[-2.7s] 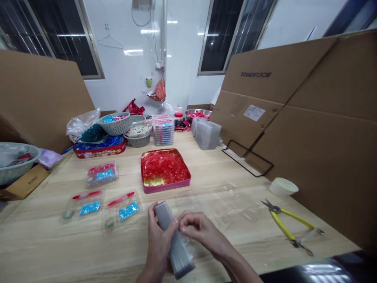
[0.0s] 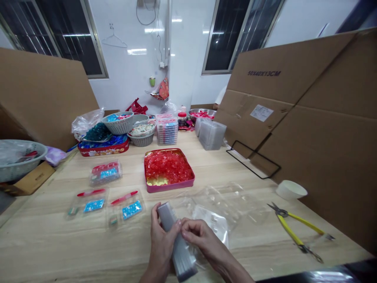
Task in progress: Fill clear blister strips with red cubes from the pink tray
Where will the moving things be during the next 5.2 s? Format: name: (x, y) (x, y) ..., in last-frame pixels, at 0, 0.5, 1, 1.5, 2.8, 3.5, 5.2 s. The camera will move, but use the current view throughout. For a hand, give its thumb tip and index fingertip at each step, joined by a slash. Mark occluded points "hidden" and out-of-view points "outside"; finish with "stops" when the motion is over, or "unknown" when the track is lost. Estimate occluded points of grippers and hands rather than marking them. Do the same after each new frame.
stack of clear blister trays: (178, 241) (179, 242) (178, 242) (177, 241) (188, 243) (188, 244) hidden
clear blister tray: (188, 238) (194, 238) (210, 234) (224, 220) stops
right hand: (183, 232)/(185, 241) (185, 225)/(190, 234) (197, 206)/(201, 211) (181, 232)/(185, 239) outside (199, 232)/(197, 235) unknown

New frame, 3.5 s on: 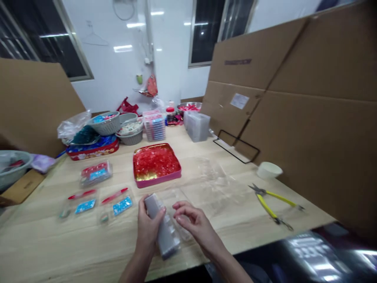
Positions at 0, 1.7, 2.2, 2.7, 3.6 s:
stack of clear blister trays: (163, 226) hidden hidden outside hidden
clear blister tray: (178, 214) hidden hidden (175, 216) (167, 213)

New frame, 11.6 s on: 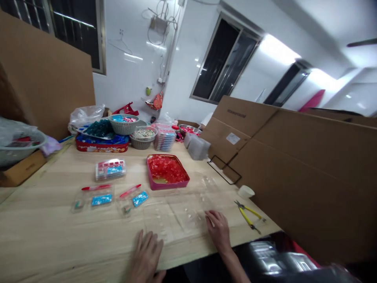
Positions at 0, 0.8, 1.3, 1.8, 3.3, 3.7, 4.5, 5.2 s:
clear blister tray: (160, 222) (178, 217) (174, 216) stops
clear blister tray: (193, 212) (212, 200) (212, 196) stops
small red cube: hidden hidden hidden (179, 179) (166, 199) stops
left hand: (157, 271)/(165, 243) (172, 229)/(175, 222) (171, 225)/(177, 223) unknown
right hand: (208, 216)/(205, 212) (210, 199)/(208, 194) (181, 180)/(178, 179) (180, 181)/(180, 179) (168, 199)/(166, 201) (164, 198)/(162, 203) (181, 178)/(177, 178) (173, 197)/(172, 196)

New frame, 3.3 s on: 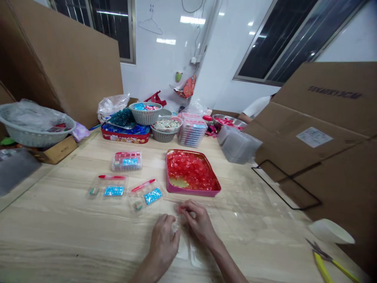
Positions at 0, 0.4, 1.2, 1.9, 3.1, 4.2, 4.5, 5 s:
small red cube: hidden hidden hidden (185, 211) (181, 214) (174, 211) (177, 212) (176, 213)
left hand: (176, 230)/(178, 224) (176, 234)/(179, 229) (177, 233)/(178, 229) (186, 211)/(184, 215) (180, 216)/(177, 216) (170, 213)/(175, 213) (174, 212)/(178, 212) (174, 213)/(177, 211)
right hand: (181, 210)/(179, 212) (177, 207)/(174, 212) (204, 184)/(198, 183) (186, 213)/(186, 212) (184, 218)/(185, 211) unknown

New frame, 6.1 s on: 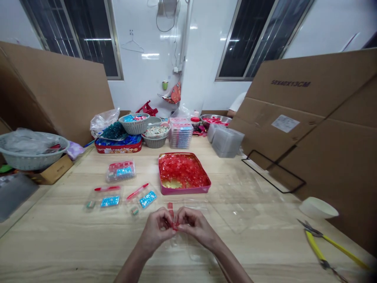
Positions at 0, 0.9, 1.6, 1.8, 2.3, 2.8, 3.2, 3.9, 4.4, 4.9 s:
small red cube: hidden hidden hidden hidden hidden hidden hidden (182, 181) (178, 238) (172, 244)
left hand: (178, 232)/(173, 226) (169, 221)/(170, 220) (171, 222)/(176, 226) (170, 223)/(175, 222) (161, 231)/(169, 224) (168, 231)/(170, 228) (166, 229)/(170, 228) (166, 228)/(170, 229) stops
right hand: (177, 226)/(180, 227) (178, 216)/(174, 216) (188, 181)/(187, 182) (187, 181)/(185, 180) (176, 228)/(175, 229) (184, 205)/(181, 208) (186, 187)/(183, 187) (184, 185)/(181, 184) (181, 238)/(179, 240) (176, 244)/(173, 254)

